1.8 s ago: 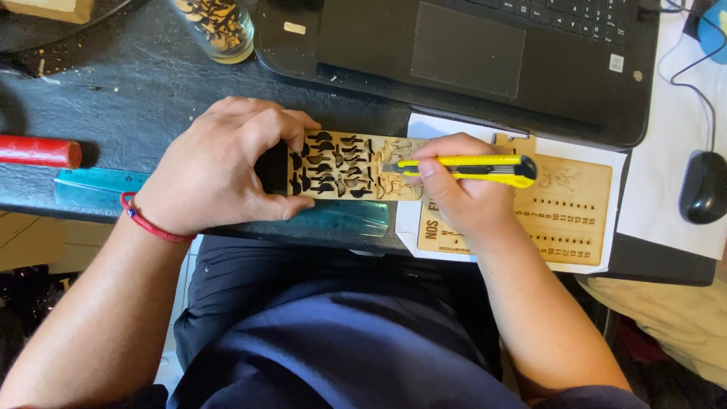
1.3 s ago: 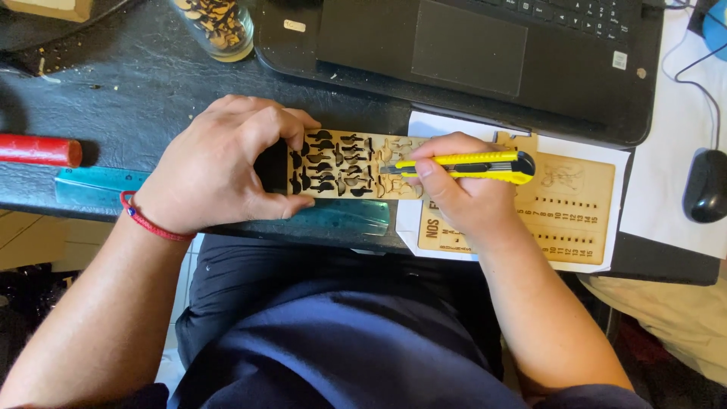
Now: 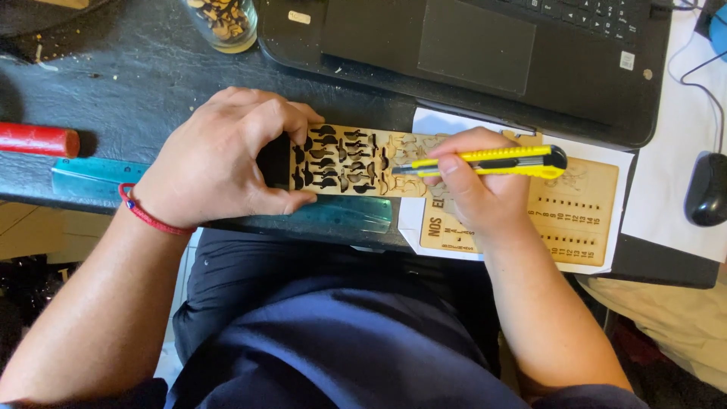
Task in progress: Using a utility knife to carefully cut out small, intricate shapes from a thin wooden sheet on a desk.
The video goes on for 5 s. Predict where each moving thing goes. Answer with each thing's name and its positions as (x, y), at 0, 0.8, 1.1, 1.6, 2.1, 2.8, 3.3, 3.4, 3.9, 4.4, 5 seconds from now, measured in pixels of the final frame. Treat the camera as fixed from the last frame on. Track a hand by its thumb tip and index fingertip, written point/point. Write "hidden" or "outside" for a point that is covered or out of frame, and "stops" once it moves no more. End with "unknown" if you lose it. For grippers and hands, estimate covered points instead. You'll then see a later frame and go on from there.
yellow utility knife: (486, 162) (513, 152) (502, 134) (474, 152) (478, 149) (466, 153) (465, 157) (466, 157) (465, 158) (471, 154) (484, 152)
right hand: (444, 155)/(432, 156) (480, 136)/(467, 140) (465, 121)/(455, 114) (432, 146)/(425, 140) (436, 140)/(430, 133) (425, 142)/(418, 132) (422, 149)/(417, 135) (423, 147)/(418, 135) (422, 149)/(415, 138) (426, 140)/(420, 132) (443, 139)/(435, 131)

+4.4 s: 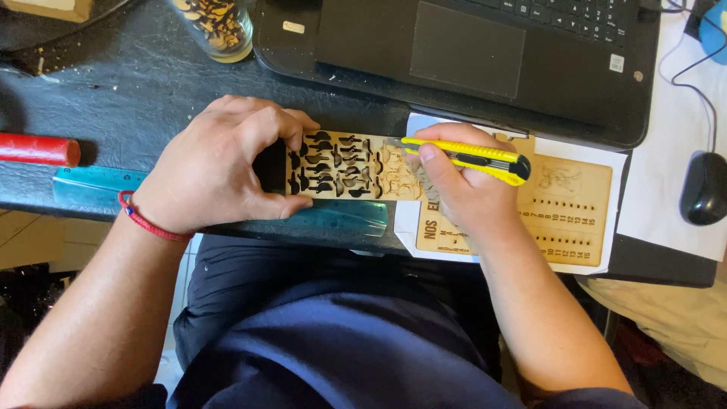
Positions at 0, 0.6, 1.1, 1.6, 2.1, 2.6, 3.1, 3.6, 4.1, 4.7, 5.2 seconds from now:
yellow utility knife: (466, 157) (479, 155) (472, 171) (507, 155) (498, 132) (479, 142) (475, 144) (466, 148) (498, 136) (493, 141) (505, 127)
right hand: (421, 144)/(415, 136) (438, 143)/(430, 135) (425, 164)/(417, 161) (466, 146)/(456, 151) (460, 120)/(450, 121) (442, 133)/(432, 131) (434, 138)/(428, 130) (425, 145)/(419, 134) (460, 131)/(449, 121) (459, 142)/(435, 140) (473, 119)/(461, 128)

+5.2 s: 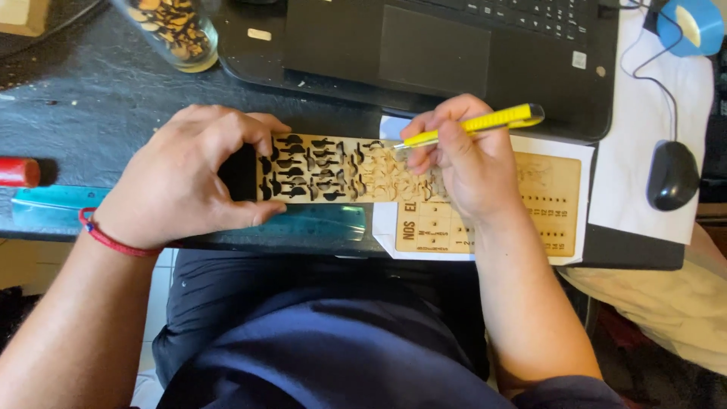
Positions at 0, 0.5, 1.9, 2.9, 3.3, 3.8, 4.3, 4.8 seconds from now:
yellow utility knife: (471, 126) (455, 133) (443, 138) (451, 141) (445, 148) (451, 143) (454, 154) (443, 160)
right hand: (440, 120)/(429, 129) (415, 132)/(421, 131) (401, 143)/(409, 140) (411, 143)/(417, 146) (401, 152)/(410, 151) (410, 145)/(415, 146) (415, 156)/(418, 156) (400, 162)/(408, 162)

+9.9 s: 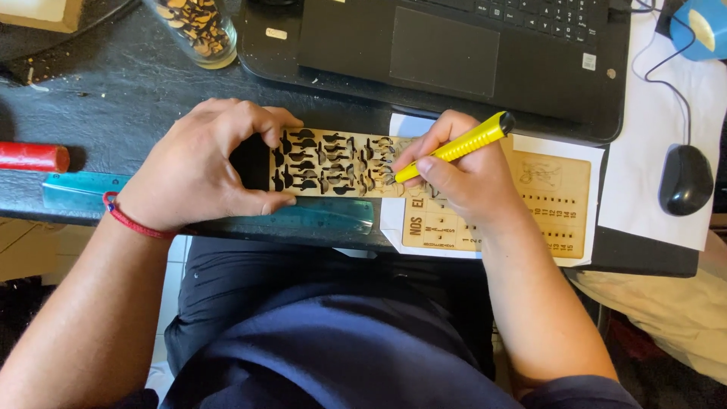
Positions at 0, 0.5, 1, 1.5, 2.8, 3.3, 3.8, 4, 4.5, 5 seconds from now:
yellow utility knife: (452, 149) (453, 148) (461, 159) (460, 159) (462, 154) (457, 163) (485, 150) (517, 130) (479, 138) (465, 149)
right hand: (411, 157)/(420, 156) (412, 156)/(419, 156) (419, 167)/(427, 169) (417, 164)/(427, 168) (420, 161)/(429, 164) (416, 171)/(425, 167) (447, 147)/(456, 162) (499, 116)/(478, 129) (437, 145)/(443, 133) (426, 155)/(429, 144)

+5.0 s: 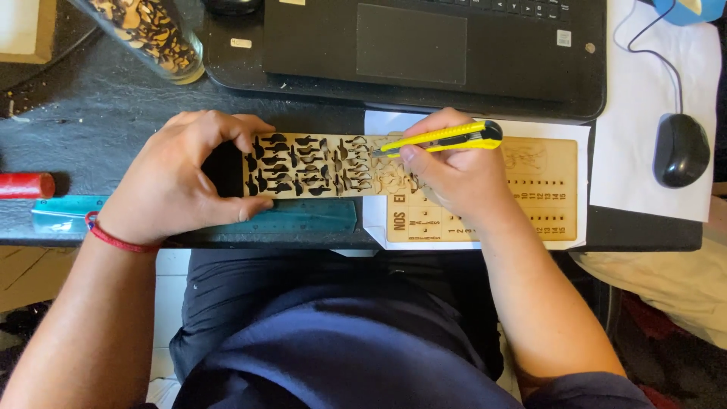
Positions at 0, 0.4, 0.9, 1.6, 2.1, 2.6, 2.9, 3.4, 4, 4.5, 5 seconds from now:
yellow utility knife: (441, 140) (446, 141) (445, 144) (443, 158) (430, 172) (457, 148) (473, 123) (475, 131) (450, 159) stops
left hand: (268, 203)/(242, 148) (267, 204)/(239, 147) (266, 203)/(238, 148) (267, 205)/(238, 151) (267, 201)/(237, 151) (271, 200)/(249, 154) (277, 202)/(271, 142) (279, 209)/(271, 130) (283, 204)/(272, 129) (282, 205)/(269, 129) (282, 207)/(265, 127)
right hand: (402, 150)/(405, 138) (406, 149)/(411, 139) (406, 150)/(410, 137) (398, 155)/(415, 143) (391, 168)/(401, 157) (419, 146)/(425, 140) (439, 125)/(436, 115) (445, 135)/(439, 131) (420, 176)/(414, 167) (415, 175)/(410, 164) (413, 170)/(410, 160)

